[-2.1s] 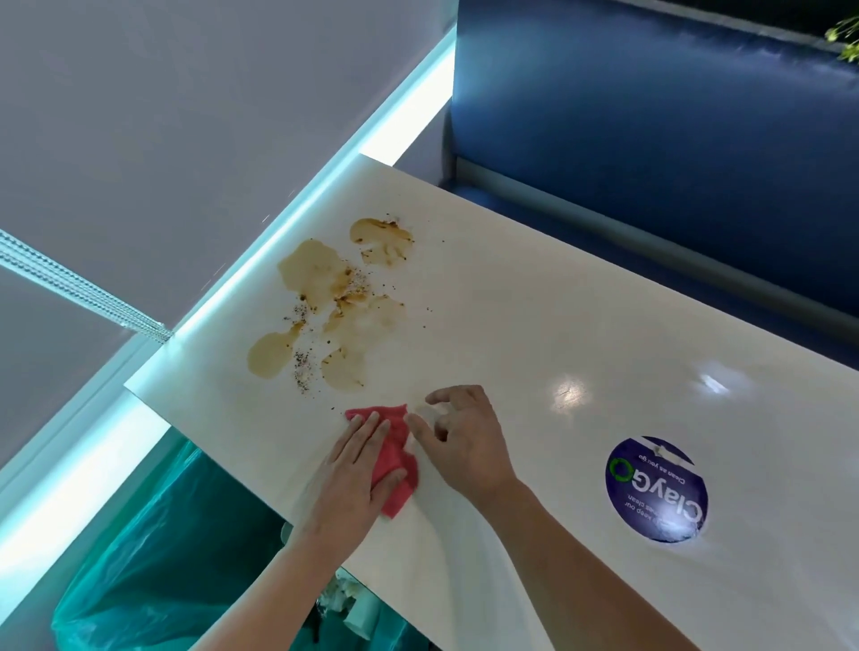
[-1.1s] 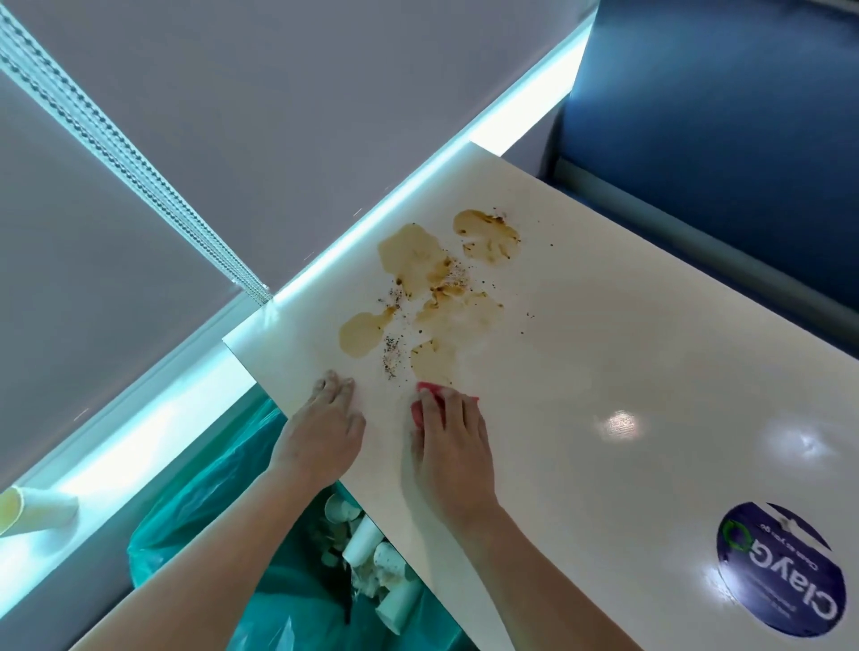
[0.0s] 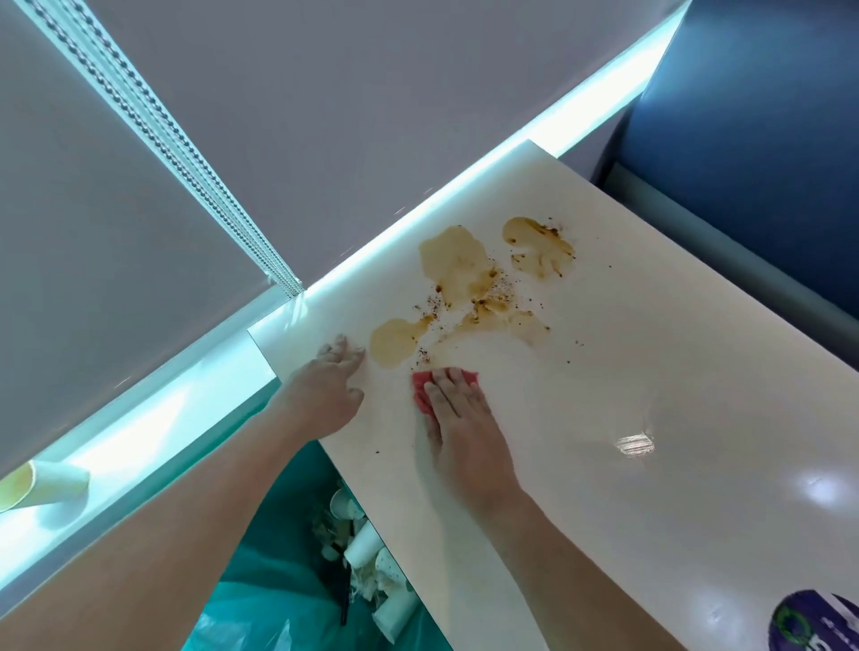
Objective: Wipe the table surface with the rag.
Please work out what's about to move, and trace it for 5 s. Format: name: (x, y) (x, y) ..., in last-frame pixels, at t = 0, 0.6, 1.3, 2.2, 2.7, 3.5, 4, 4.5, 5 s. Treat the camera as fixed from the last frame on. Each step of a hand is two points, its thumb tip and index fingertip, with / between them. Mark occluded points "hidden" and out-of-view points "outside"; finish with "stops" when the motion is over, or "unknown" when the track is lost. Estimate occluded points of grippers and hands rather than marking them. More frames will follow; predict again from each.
red rag: (440, 387) (438, 342) (429, 341) (417, 400) (440, 457) (373, 453) (364, 445) (351, 437) (442, 374)
left hand: (350, 387)/(358, 342) (353, 384)/(359, 337) (356, 385)/(359, 337) (343, 374)/(361, 338) (314, 379)/(331, 340) (330, 396)/(336, 344) (315, 381)/(332, 344) (316, 376)/(337, 343) (359, 382)/(348, 319)
right hand: (427, 409)/(429, 384) (434, 369)/(430, 332) (424, 372)/(418, 329) (411, 430)/(406, 388) (434, 493)/(429, 446) (369, 495)/(367, 441) (359, 487)/(352, 435) (352, 474)/(342, 429) (428, 393)/(437, 364)

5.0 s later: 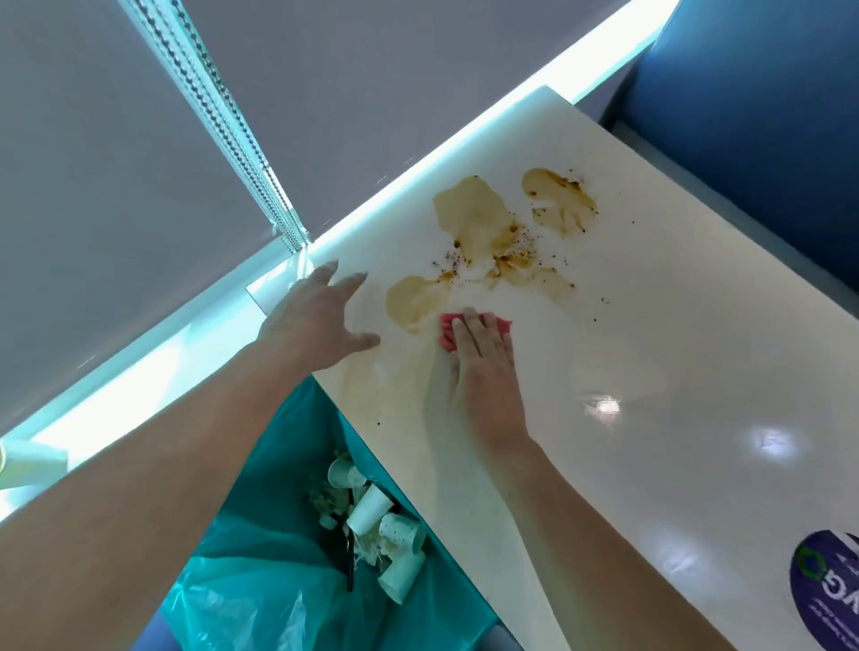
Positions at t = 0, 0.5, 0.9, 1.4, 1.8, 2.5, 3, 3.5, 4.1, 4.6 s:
red rag: (470, 330) (441, 295) (444, 278) (433, 317) (473, 228) (449, 270) (539, 293) (534, 272) (514, 236) (527, 244)
left hand: (382, 339)/(365, 272) (351, 310)/(376, 271) (333, 311)/(376, 269) (341, 312)/(374, 273) (388, 260)/(398, 228) (401, 266)/(406, 237) (403, 262)/(408, 237) (443, 264)/(434, 231) (451, 253)/(435, 232) (447, 262)/(433, 227)
right hand: (457, 350)/(462, 321) (433, 320)/(434, 291) (435, 309)/(441, 277) (436, 351)/(434, 317) (471, 249)/(476, 227) (459, 300)/(451, 276) (545, 321)/(548, 295) (535, 306)/(539, 275) (512, 273)/(511, 234) (525, 283)/(526, 244)

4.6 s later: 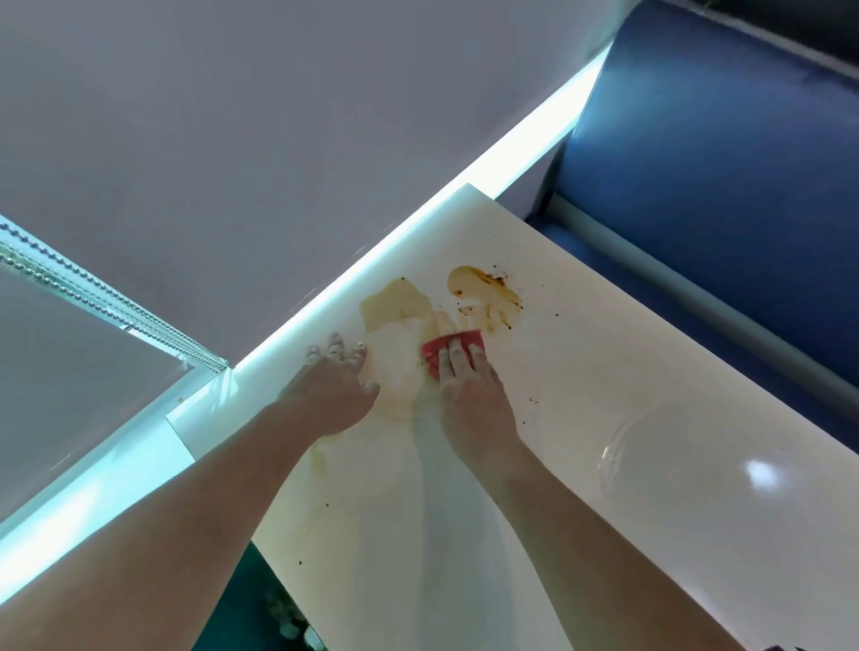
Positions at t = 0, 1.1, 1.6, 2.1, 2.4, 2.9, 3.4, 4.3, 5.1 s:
red rag: (451, 350) (545, 323) (527, 280) (496, 281) (497, 271) (508, 245) (484, 243) (457, 210) (440, 264)
left hand: (368, 379)/(357, 339) (372, 375)/(363, 344) (386, 332)/(370, 304) (387, 336)/(370, 303) (386, 337)/(370, 302) (385, 334)/(371, 302) (387, 336)/(372, 301) (385, 335)/(371, 298) (344, 347)/(327, 329)
right hand: (451, 390)/(450, 350) (534, 346)/(545, 327) (521, 298)/(527, 282) (490, 293)/(496, 282) (490, 295)/(497, 265) (503, 256)/(508, 247) (485, 254)/(483, 241) (468, 215)/(459, 211) (453, 268)/(437, 260)

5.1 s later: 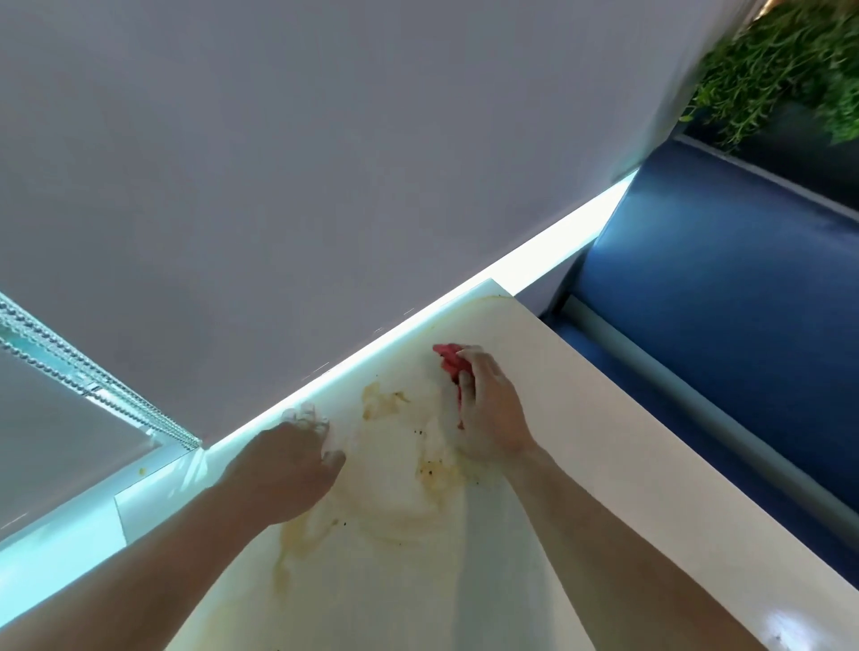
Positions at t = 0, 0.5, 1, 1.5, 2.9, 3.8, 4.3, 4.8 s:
red rag: (455, 361) (499, 291) (373, 374) (372, 484) outside outside outside outside
left hand: (337, 442)/(323, 416) (326, 442)/(331, 400) (321, 436)/(322, 403) (317, 537)/(320, 474) outside outside outside outside
right hand: (468, 368)/(452, 357) (491, 300)/(495, 296) (373, 391)/(371, 371) (384, 505)/(395, 483) outside/(586, 639) outside outside outside

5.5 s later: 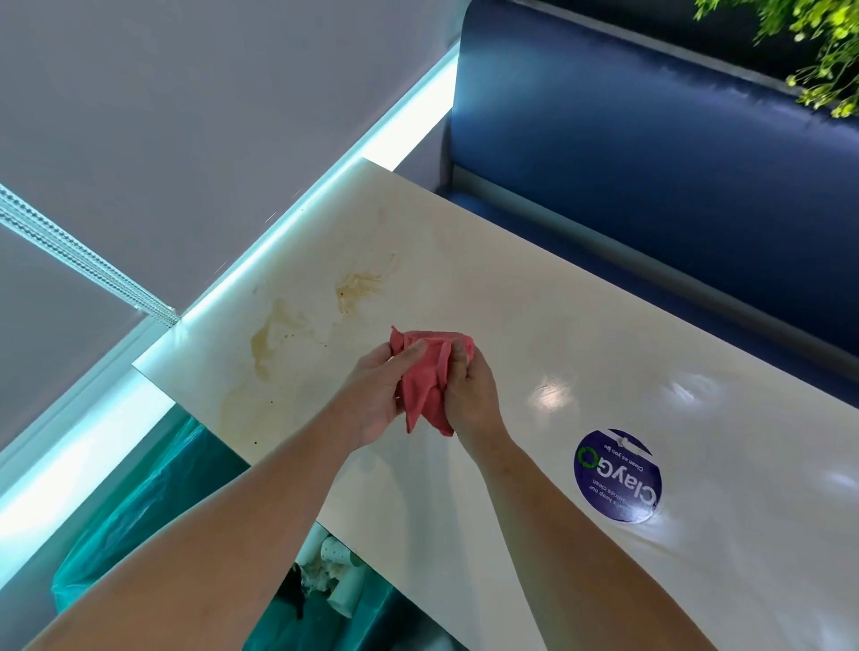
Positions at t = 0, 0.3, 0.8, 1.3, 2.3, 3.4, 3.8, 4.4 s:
red rag: (429, 375) (432, 370) (477, 337) (440, 332) (455, 269) (392, 223) (403, 199) (371, 174)
left hand: (425, 347)/(433, 346) (430, 363)/(427, 347) (413, 324)/(398, 314) (350, 339)/(340, 322) (328, 268)/(317, 252) (323, 253)/(319, 231) (322, 247)/(320, 227) (324, 245)/(319, 224)
right hand: (458, 334)/(433, 349) (439, 360)/(437, 347) (497, 330)/(484, 327) (434, 345)/(429, 320) (436, 271)/(457, 251) (379, 231)/(385, 208) (386, 200)/(400, 182) (352, 175)/(363, 159)

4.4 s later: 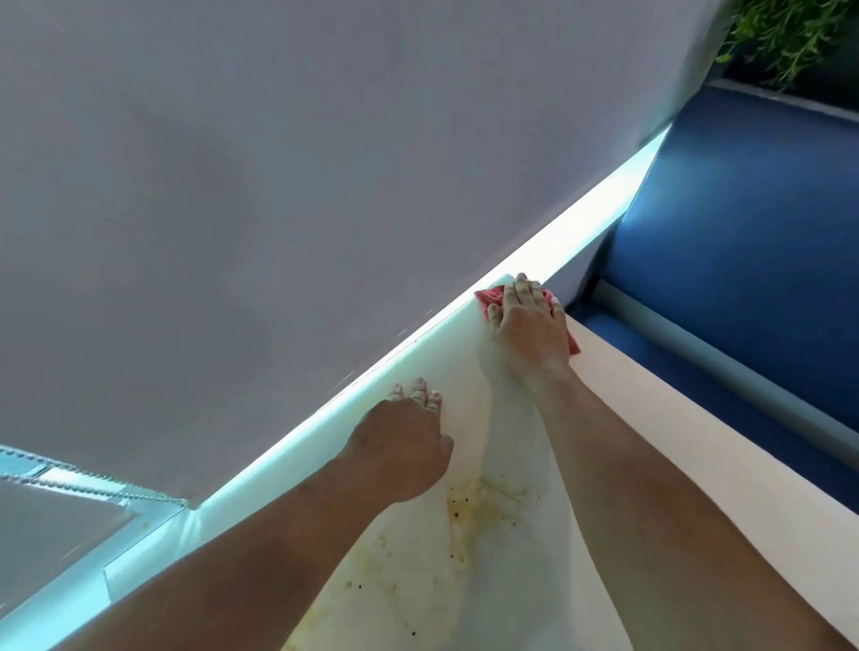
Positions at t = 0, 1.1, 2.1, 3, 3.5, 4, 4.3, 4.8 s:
red rag: (521, 306) (299, 468) outside outside outside outside outside outside
left hand: (440, 422)/(437, 377) (167, 567)/(178, 527) outside/(177, 624) outside outside outside outside outside
right hand: (496, 305)/(512, 282) (272, 490)/(281, 434) outside outside outside outside outside outside

